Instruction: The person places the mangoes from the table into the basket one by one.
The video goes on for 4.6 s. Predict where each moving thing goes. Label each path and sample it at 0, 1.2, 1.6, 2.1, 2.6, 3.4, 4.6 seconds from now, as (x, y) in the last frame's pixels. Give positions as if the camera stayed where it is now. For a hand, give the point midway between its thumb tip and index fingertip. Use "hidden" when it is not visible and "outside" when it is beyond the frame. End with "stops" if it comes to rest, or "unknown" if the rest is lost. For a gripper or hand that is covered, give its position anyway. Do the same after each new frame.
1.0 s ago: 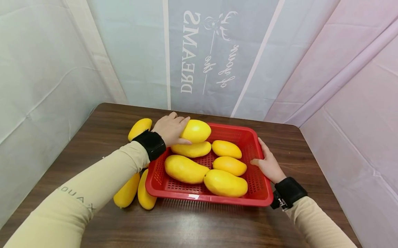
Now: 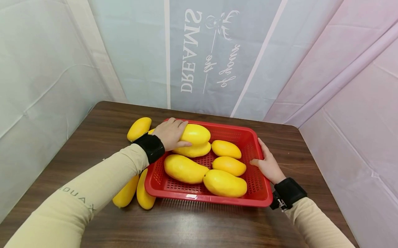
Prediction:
left hand: (191, 133) (168, 118) (156, 119) (147, 123) (143, 123) (142, 124) (139, 125)

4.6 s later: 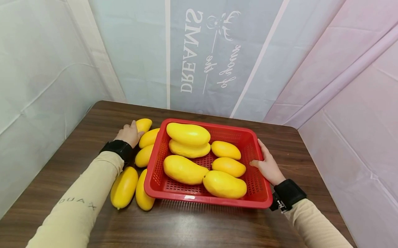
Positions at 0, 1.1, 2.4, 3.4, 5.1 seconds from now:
golden yellow mango: (141, 127) (143, 118) (173, 124) (187, 160) (183, 182)
left hand: (139, 126) (139, 115) (169, 123) (188, 159) (183, 183)

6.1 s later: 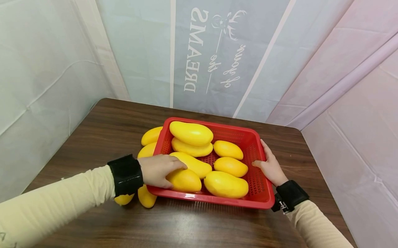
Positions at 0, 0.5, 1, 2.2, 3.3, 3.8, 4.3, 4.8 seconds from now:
left hand: (181, 180) (182, 181) (183, 182) (172, 154) (156, 135) stops

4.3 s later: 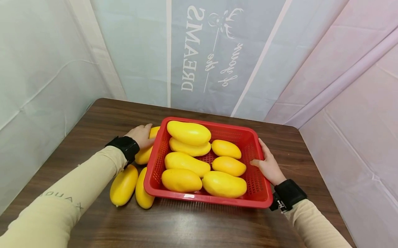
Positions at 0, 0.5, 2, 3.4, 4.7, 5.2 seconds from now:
golden yellow mango: (153, 134) (153, 133) (153, 128) (174, 122) (187, 140) (188, 145)
left hand: (156, 131) (154, 133) (152, 129) (175, 122) (189, 142) (189, 146)

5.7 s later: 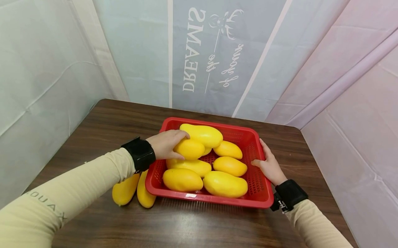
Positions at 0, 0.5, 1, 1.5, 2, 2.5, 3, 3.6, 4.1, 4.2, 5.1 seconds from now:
left hand: (189, 150) (189, 151) (188, 150) (188, 149) (185, 148) (181, 144) (171, 133) (161, 130) (157, 144) (158, 146) (157, 151)

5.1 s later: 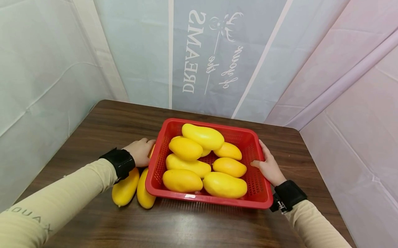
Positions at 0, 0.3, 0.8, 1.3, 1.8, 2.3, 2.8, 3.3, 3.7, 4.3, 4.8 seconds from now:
golden yellow mango: (148, 154) (148, 154) (148, 154) (149, 149) (150, 138) (152, 127) (163, 126) (176, 129) (191, 134) (208, 141) (216, 147)
left hand: (157, 152) (157, 152) (158, 153) (155, 152) (151, 142) (151, 131) (162, 128) (177, 130) (193, 135) (209, 144) (217, 151)

